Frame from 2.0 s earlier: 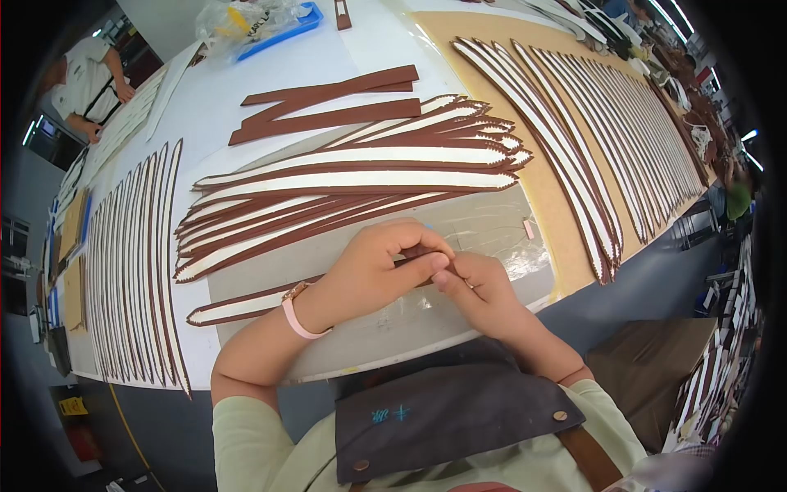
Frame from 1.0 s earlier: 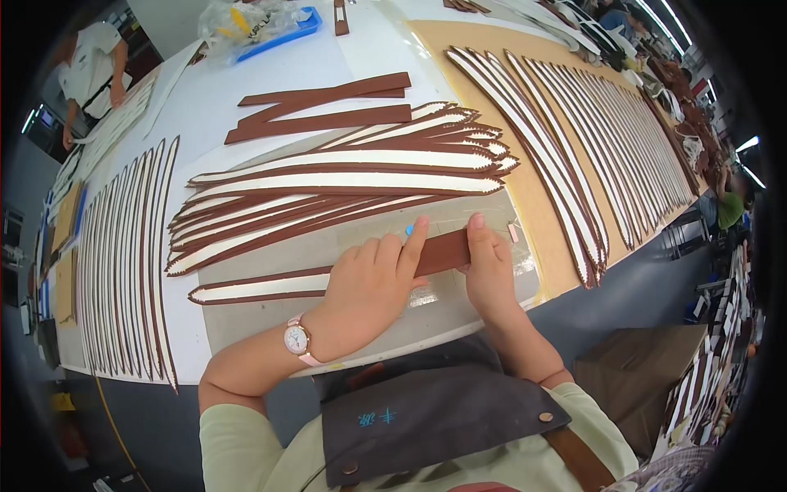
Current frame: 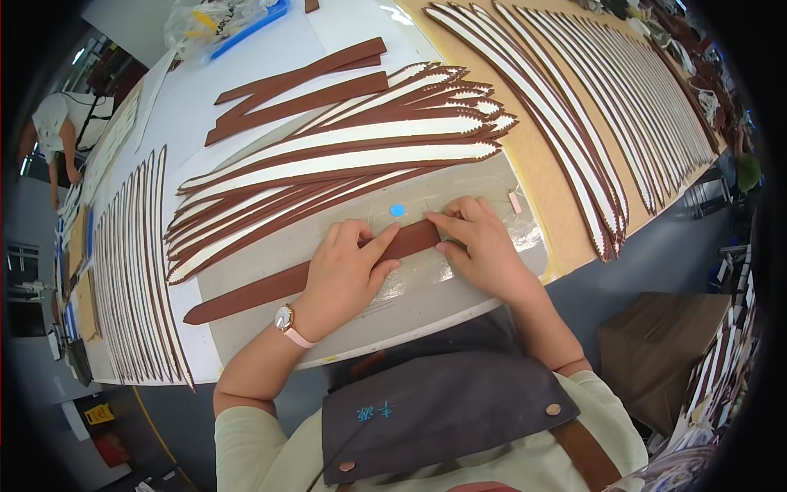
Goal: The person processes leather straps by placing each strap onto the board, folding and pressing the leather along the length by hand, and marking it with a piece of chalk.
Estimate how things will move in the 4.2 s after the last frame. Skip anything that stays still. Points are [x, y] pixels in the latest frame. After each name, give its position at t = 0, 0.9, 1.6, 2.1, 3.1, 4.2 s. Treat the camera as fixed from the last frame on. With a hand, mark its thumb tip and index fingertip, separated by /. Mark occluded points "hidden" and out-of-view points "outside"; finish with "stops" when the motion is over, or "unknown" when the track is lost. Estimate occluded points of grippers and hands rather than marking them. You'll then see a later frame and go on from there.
brown leather strap with white backing: [304, 277] [311, 274] [299, 282] [300, 279] [285, 286] [282, 286]
small blue chalk: [397, 210] [397, 210] [397, 210] [397, 210] [358, 238] [371, 259]
left hand: [392, 266]/[397, 228] [357, 279]/[364, 241] [343, 284]/[359, 267] [337, 292]/[358, 265] stops
right hand: [443, 248]/[428, 217] [443, 246]/[430, 218] [444, 245]/[428, 218] [444, 245]/[429, 217] [361, 240]/[362, 233] [371, 266]/[367, 258]

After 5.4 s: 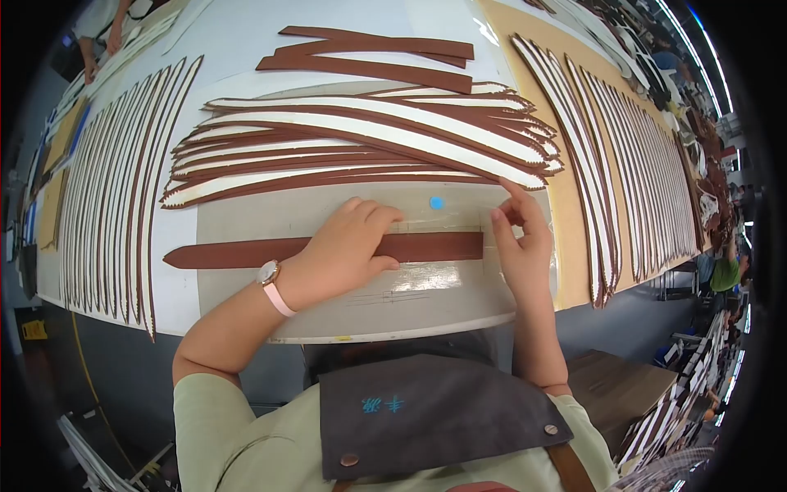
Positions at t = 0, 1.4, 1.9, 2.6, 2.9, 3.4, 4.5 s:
brown leather strap with white backing: [314, 251] [404, 244] [405, 241] [407, 240] [419, 242] [419, 238] [425, 235]
left hand: [394, 257]/[400, 225] [231, 240]/[238, 216] [213, 242]/[212, 224] [213, 241]/[211, 222] [366, 254]/[391, 236] [454, 254]/[479, 246] [454, 257]/[482, 248]
right hand: [494, 212]/[499, 183] [490, 270]/[509, 242] stops

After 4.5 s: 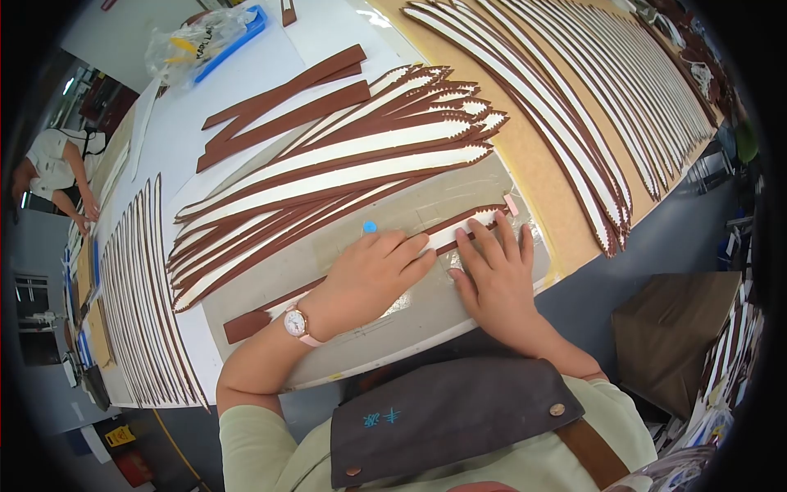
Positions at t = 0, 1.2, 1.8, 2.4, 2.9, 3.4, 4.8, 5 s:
brown leather strap with white backing: [366, 264] [338, 276] [322, 286] [317, 288] [323, 283] [332, 279] [349, 268] [347, 269]
left hand: [402, 274]/[429, 254] [403, 276]/[428, 254] [393, 282]/[419, 258] [403, 279]/[426, 252] [402, 276]/[426, 251] [396, 274]/[418, 243] [401, 283]/[426, 240] [405, 276]/[426, 236]
right hand: [455, 272]/[462, 234] [446, 253]/[433, 226] [439, 252]/[427, 233] [441, 256]/[427, 235] [450, 264]/[437, 245] [449, 269]/[439, 255] [452, 270]/[443, 254] [443, 288]/[441, 269]

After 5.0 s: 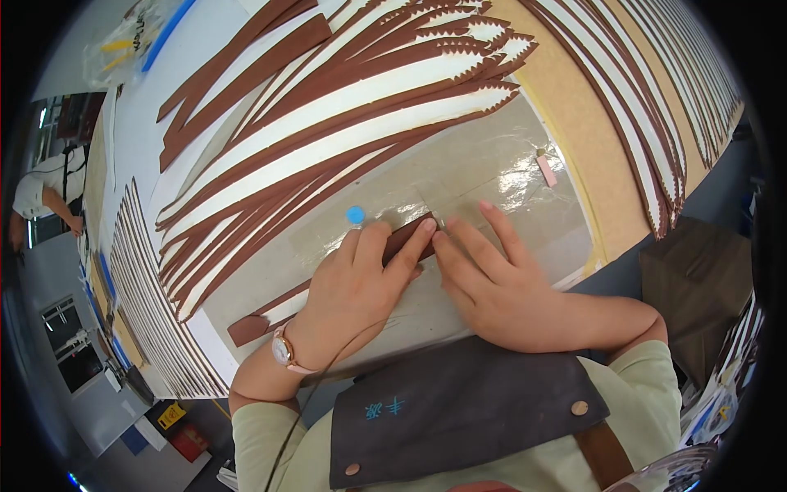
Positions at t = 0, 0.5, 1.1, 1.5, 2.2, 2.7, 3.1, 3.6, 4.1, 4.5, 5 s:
brown leather strap with white backing: [332, 278] [318, 293] [311, 298] [314, 297] [312, 295] [312, 295] [307, 300] stops
left hand: [408, 272]/[430, 222] [399, 278]/[414, 234] [381, 286]/[392, 252] [378, 284]/[381, 260] [364, 291]/[364, 265] [362, 293]/[362, 266] [353, 308]/[349, 273] [355, 311]/[352, 273] [366, 304]/[353, 274] [368, 303]/[354, 272] [375, 305]/[359, 270]
right hand: [456, 288]/[453, 262] [456, 275]/[452, 260] [450, 268]/[447, 257] [457, 274]/[435, 253] [434, 281]/[413, 244] [422, 293]/[424, 218] [416, 294]/[415, 217] [413, 315]/[388, 264] [417, 302]/[388, 270] [424, 296]/[397, 269] [433, 257]/[416, 211]

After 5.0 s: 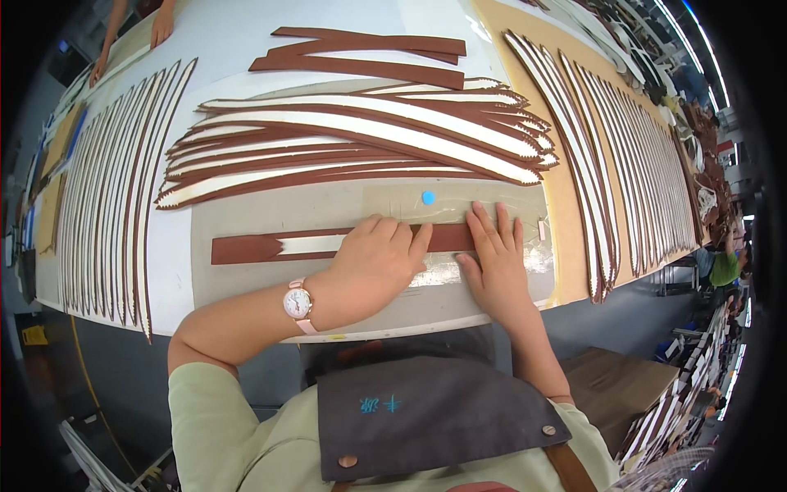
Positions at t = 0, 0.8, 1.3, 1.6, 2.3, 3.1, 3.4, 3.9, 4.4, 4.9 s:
brown leather strap with white backing: [339, 244] [336, 255] [337, 253] [344, 255] [362, 244] [375, 241] [373, 241] [365, 238] stops
left hand: [413, 269]/[424, 233] [435, 281]/[451, 235] [436, 275]/[448, 228] [432, 274]/[457, 232] [402, 244]/[438, 223] [425, 258]/[444, 222] [426, 257]/[444, 222] [393, 258]/[409, 228] [375, 261]/[398, 246] [378, 260]/[400, 247]
right hand: [458, 256]/[470, 216] [473, 222]/[454, 229] [468, 245]/[463, 280] [483, 220]/[459, 251] [474, 255]/[476, 222] [478, 250]/[481, 225] stops

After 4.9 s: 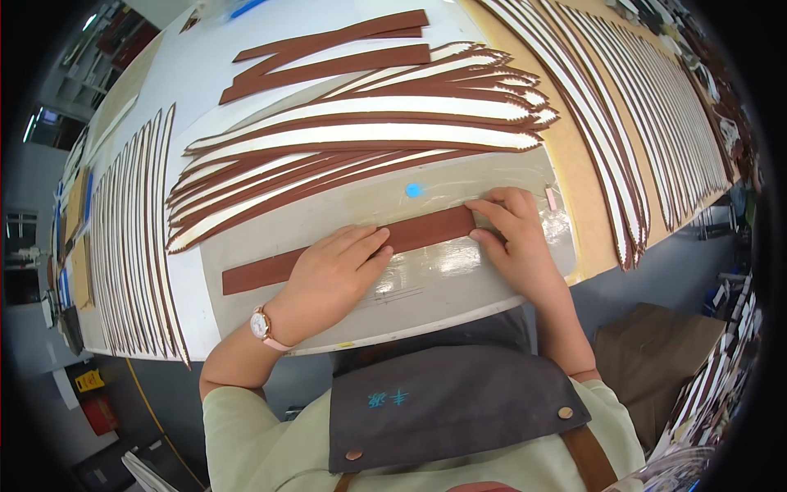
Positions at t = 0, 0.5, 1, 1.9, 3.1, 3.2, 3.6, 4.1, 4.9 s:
brown leather strap with white backing: [347, 251] [363, 245] [358, 245] [314, 258] [311, 258] [310, 259] [313, 257] [312, 257] [348, 260]
small blue chalk: [414, 189] [414, 189] [414, 189] [399, 205] [398, 218] [405, 223] [399, 249] [394, 253] [425, 197]
left hand: [367, 266]/[387, 250] [361, 266]/[388, 250] [365, 270]/[388, 247] [362, 276]/[382, 251] [362, 275]/[381, 250] [364, 276]/[381, 250] [363, 277]/[381, 252] [362, 276]/[379, 251] [333, 266]/[332, 251]
right hand: [477, 234]/[471, 205] [491, 234]/[476, 204] [479, 235]/[472, 208] [406, 209]/[408, 200] [398, 216]/[399, 213] [405, 226]/[403, 219] [406, 255]/[396, 245] [403, 263]/[391, 253] [492, 169]/[491, 145]

